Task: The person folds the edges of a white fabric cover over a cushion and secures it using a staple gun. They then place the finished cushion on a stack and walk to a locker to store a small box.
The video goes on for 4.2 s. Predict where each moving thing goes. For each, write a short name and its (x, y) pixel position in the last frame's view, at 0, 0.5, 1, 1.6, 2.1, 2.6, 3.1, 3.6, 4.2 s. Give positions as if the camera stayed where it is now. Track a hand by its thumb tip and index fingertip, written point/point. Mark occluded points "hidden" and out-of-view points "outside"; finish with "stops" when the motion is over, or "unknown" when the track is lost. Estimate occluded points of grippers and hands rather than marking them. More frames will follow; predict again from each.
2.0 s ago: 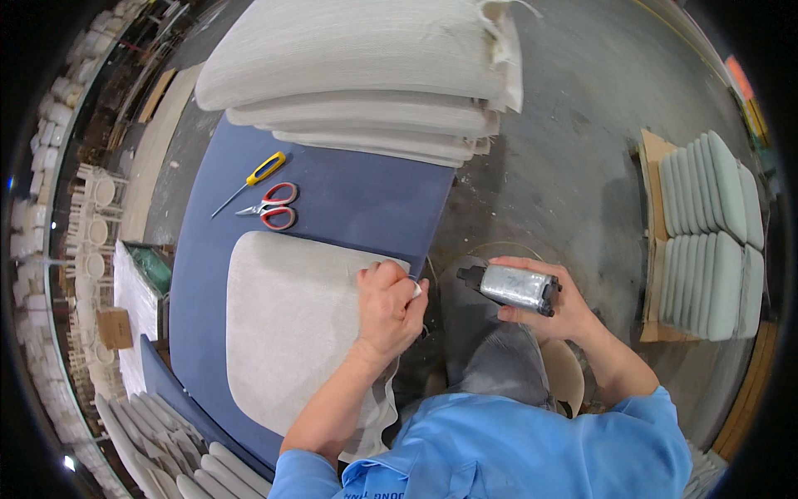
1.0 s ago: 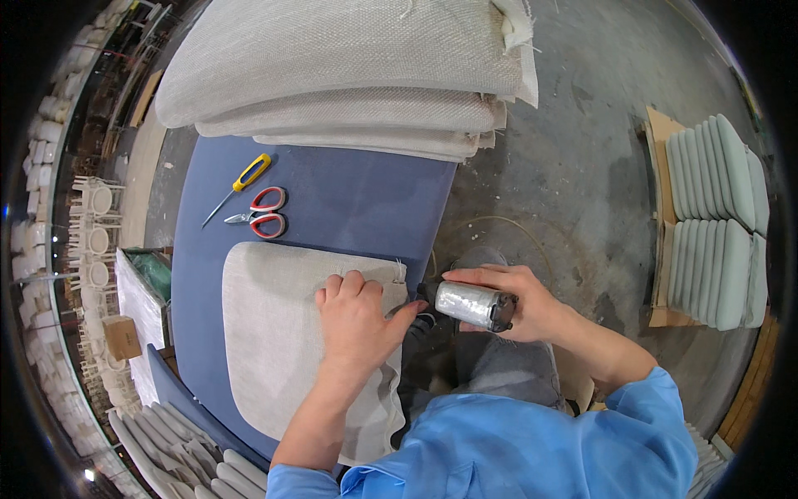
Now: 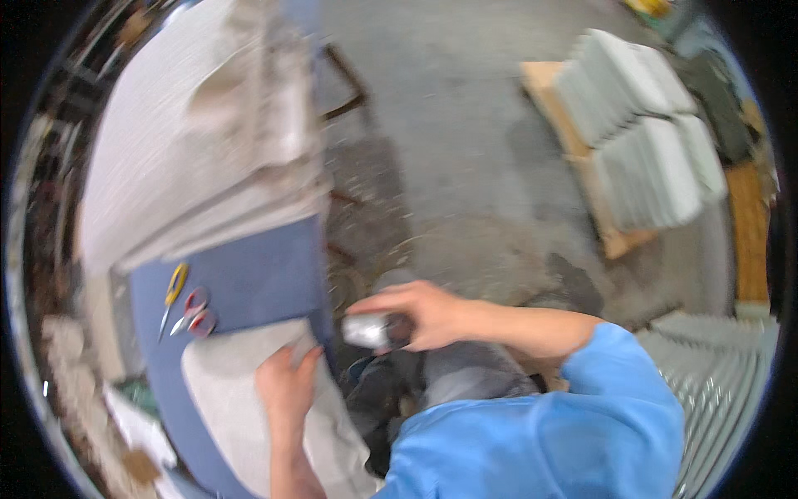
silver pneumatic staple gun: (374, 329) (367, 327) (350, 341) (344, 339) (339, 337) (336, 331) (334, 333) stops
cushion with white fabric cover: (264, 405) (260, 417) (253, 408) stops
left hand: (317, 355)/(298, 364) (299, 355)/(292, 369) (293, 351)/(286, 368) (289, 340)/(286, 359) stops
right hand: (379, 357)/(349, 313) (372, 350)/(335, 309) (358, 359)/(318, 325) (358, 352)/(310, 323) (353, 349)/(305, 323) (344, 347)/(303, 320) stops

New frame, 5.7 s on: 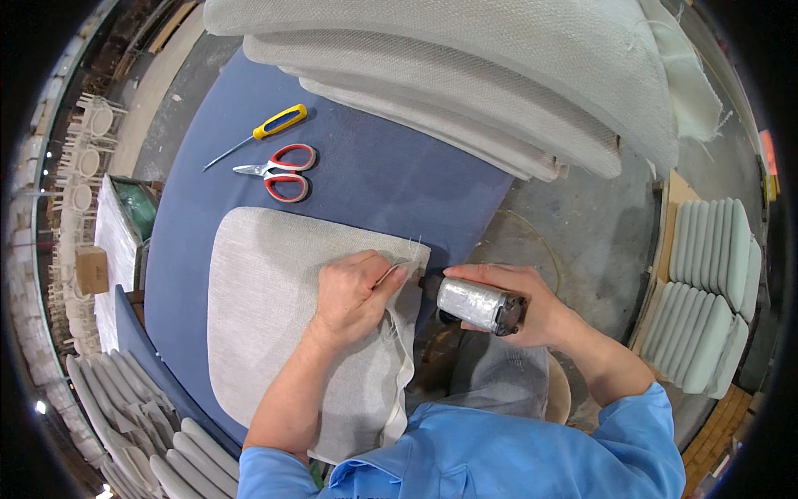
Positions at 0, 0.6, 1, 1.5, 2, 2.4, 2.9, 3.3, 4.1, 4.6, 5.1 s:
silver pneumatic staple gun: (478, 304) (467, 302) (528, 313) (483, 312) (475, 306) (466, 309) (506, 308) (479, 312) (461, 301) (490, 314) (466, 309)
left hand: (404, 271)/(382, 282) (408, 267)/(389, 280) (411, 309)/(380, 307) (402, 283)/(383, 295) (402, 276)/(381, 295) (404, 280)/(385, 296) (402, 288)/(380, 300) (400, 283)/(380, 295) (401, 277)/(383, 289) (403, 289)/(378, 298) (399, 281)/(379, 295)
right hand: (474, 321)/(449, 270) (471, 319)/(441, 270) (506, 337)/(510, 280) (473, 331)/(457, 281) (468, 322)/(444, 271) (464, 323)/(439, 273) (488, 336)/(479, 278) (471, 331)/(450, 281) (466, 322)/(435, 277) (480, 337)/(465, 283) (462, 327)/(435, 279)

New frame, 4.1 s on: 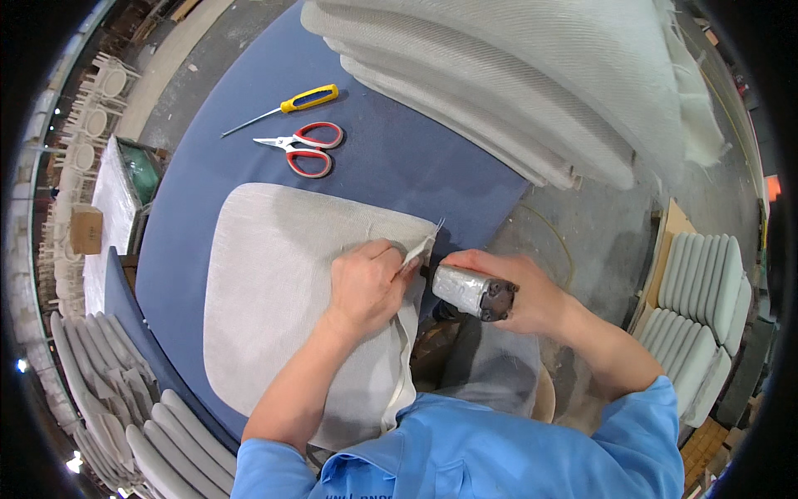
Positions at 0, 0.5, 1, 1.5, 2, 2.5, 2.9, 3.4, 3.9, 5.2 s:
silver pneumatic staple gun: (470, 291) (505, 312) (474, 296) (471, 297) (466, 293) (514, 307) (562, 315) (584, 380) (636, 361) (241, 269)
left hand: (413, 263)/(394, 272) (414, 274)/(389, 280) (410, 266)/(389, 278) (410, 266)/(388, 278) (414, 265)/(392, 279) (416, 292)/(387, 294) (425, 301)/(445, 303) (564, 399)/(577, 373) (531, 426)/(535, 374) (342, 383)/(352, 375)
right hand: (472, 312)/(448, 264) (485, 327)/(478, 273) (469, 316)/(449, 266) (468, 315)/(446, 267) (466, 317)/(442, 268) (490, 326)/(485, 270) (539, 335)/(502, 289) (614, 279)/(557, 291) (655, 242)/(618, 235) (231, 249)/(249, 235)

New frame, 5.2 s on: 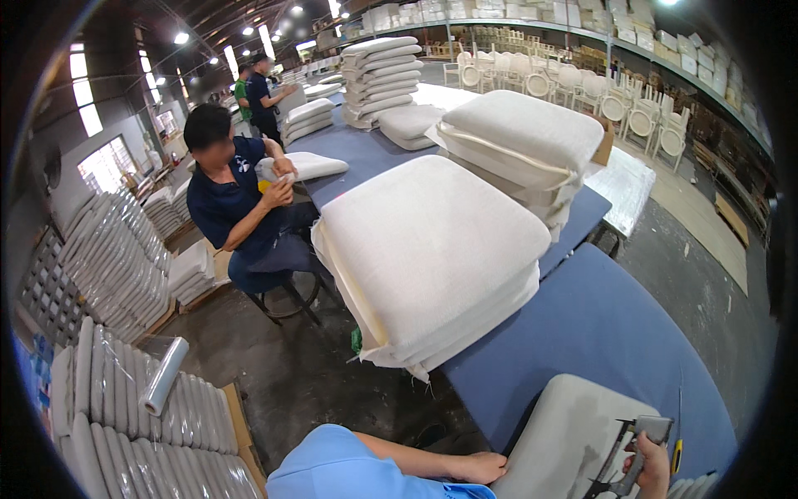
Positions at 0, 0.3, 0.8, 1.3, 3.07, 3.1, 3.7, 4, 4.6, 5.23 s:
silver pneumatic staple gun: (638, 449) (601, 415) (604, 406) (602, 405) (584, 413) stops
small green and yellow staple box: hidden hidden hidden hidden (426, 212) (429, 213) (419, 196) (416, 198) (417, 194) (418, 190)
left hand: (508, 472)/(500, 471) (503, 475)/(498, 471) (470, 431)/(461, 439) (415, 403)/(407, 410) (423, 208)/(426, 194) (426, 210)/(429, 195) (414, 183)/(415, 178) (413, 222)/(417, 221) (421, 217)/(423, 212) (421, 196)/(420, 184)
right hand: (642, 433)/(636, 435) (609, 401)/(599, 408) (612, 395)/(597, 411) (611, 393)/(597, 407) (487, 302)/(510, 292) (488, 303)/(511, 294) (478, 296)/(504, 287) (480, 299)/(504, 291) (474, 295)/(498, 285) (468, 297)/(494, 286)

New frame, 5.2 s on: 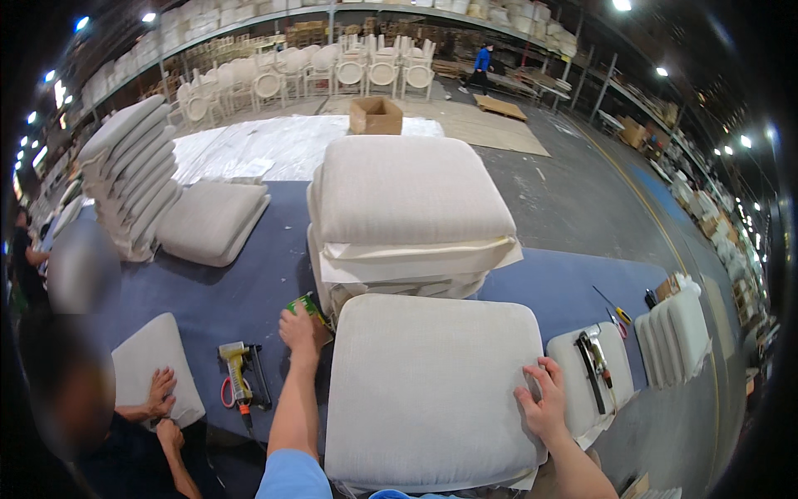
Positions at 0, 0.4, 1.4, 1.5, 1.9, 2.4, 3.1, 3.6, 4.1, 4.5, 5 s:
small green and yellow staple box: (308, 313) (312, 308) (258, 308) (269, 347) outside outside hidden hidden hidden hidden hidden
left hand: (314, 316)/(298, 303) (321, 315)/(294, 294) (247, 307)/(231, 292) (250, 354)/(225, 334) outside outside unknown
right hand: (518, 393)/(528, 372) (521, 390)/(527, 371) (520, 383)/(526, 364) (524, 380)/(530, 362) (426, 489)/(406, 478) outside unknown

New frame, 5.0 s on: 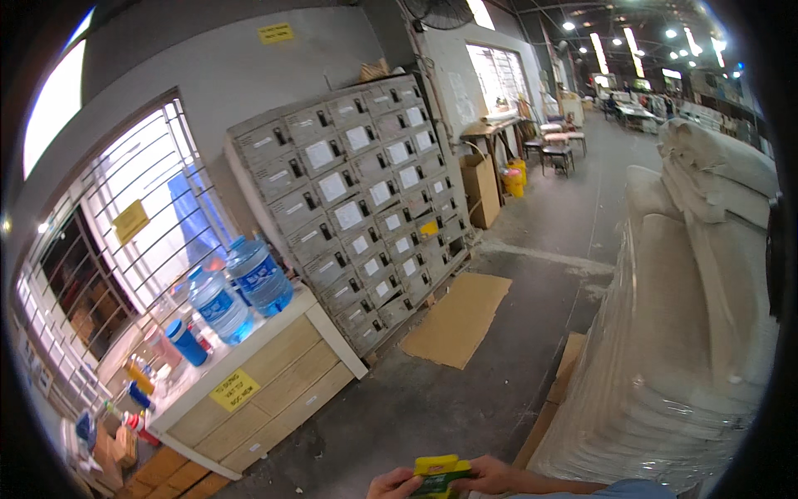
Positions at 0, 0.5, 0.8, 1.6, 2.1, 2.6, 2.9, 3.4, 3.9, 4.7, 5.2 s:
small green and yellow staple box: (440, 475) (462, 296) (476, 275) (541, 212) (504, 162) hidden hidden hidden hidden hidden hidden
left hand: (422, 478)/(429, 472) (400, 383)/(399, 387) (401, 359)/(402, 364) (455, 239)/(455, 242) (461, 216)/(461, 219) (485, 214)/(488, 215) (513, 225)/(516, 226) (460, 244)/(460, 252) (481, 281)/(486, 287) (423, 391)/(427, 392) (392, 351)/(394, 357)
right hand: (456, 485)/(450, 476) (468, 305)/(468, 310) (481, 282)/(483, 286) (538, 216)/(540, 217) (505, 162)/(505, 164) (477, 153)/(478, 157) (473, 185)/(475, 188) (451, 230)/(450, 233) (396, 265)/(396, 269) (351, 264)/(339, 265) (339, 255)/(337, 251)

